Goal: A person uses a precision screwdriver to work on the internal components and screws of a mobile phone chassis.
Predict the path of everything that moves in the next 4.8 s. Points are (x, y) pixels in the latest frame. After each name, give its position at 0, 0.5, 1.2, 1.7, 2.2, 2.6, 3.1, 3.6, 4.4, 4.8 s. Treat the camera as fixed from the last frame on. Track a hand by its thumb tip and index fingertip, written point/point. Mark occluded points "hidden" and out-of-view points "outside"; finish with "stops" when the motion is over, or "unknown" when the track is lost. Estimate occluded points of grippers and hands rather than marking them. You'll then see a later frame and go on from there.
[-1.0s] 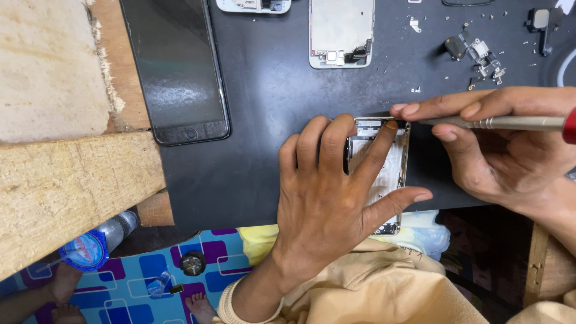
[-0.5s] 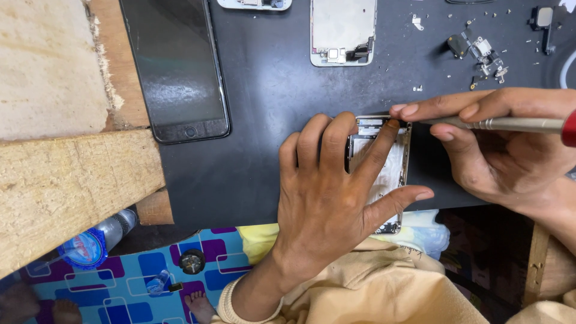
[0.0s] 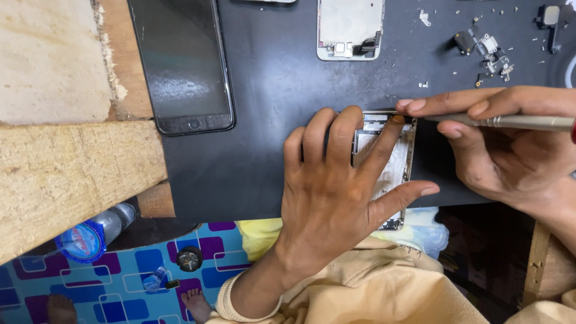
silver precision screwdriver with red cap: (500, 121) (500, 118) (502, 128) (496, 133) (485, 146) (485, 141) (508, 125) stops
right hand: (444, 128)/(479, 112) (445, 127)/(486, 108) (452, 125)/(494, 116) (446, 133)/(489, 120) (439, 146)/(473, 146) (438, 138)/(466, 146) (452, 125)/(501, 111) (451, 126)/(498, 109) (450, 127)/(493, 111) (447, 125)/(480, 122)

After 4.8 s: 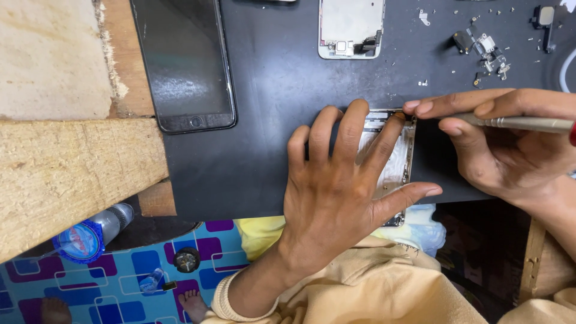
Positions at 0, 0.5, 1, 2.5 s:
right hand: (444, 125)/(476, 122) (451, 129)/(502, 116) (447, 129)/(487, 121) (451, 128)/(514, 117)

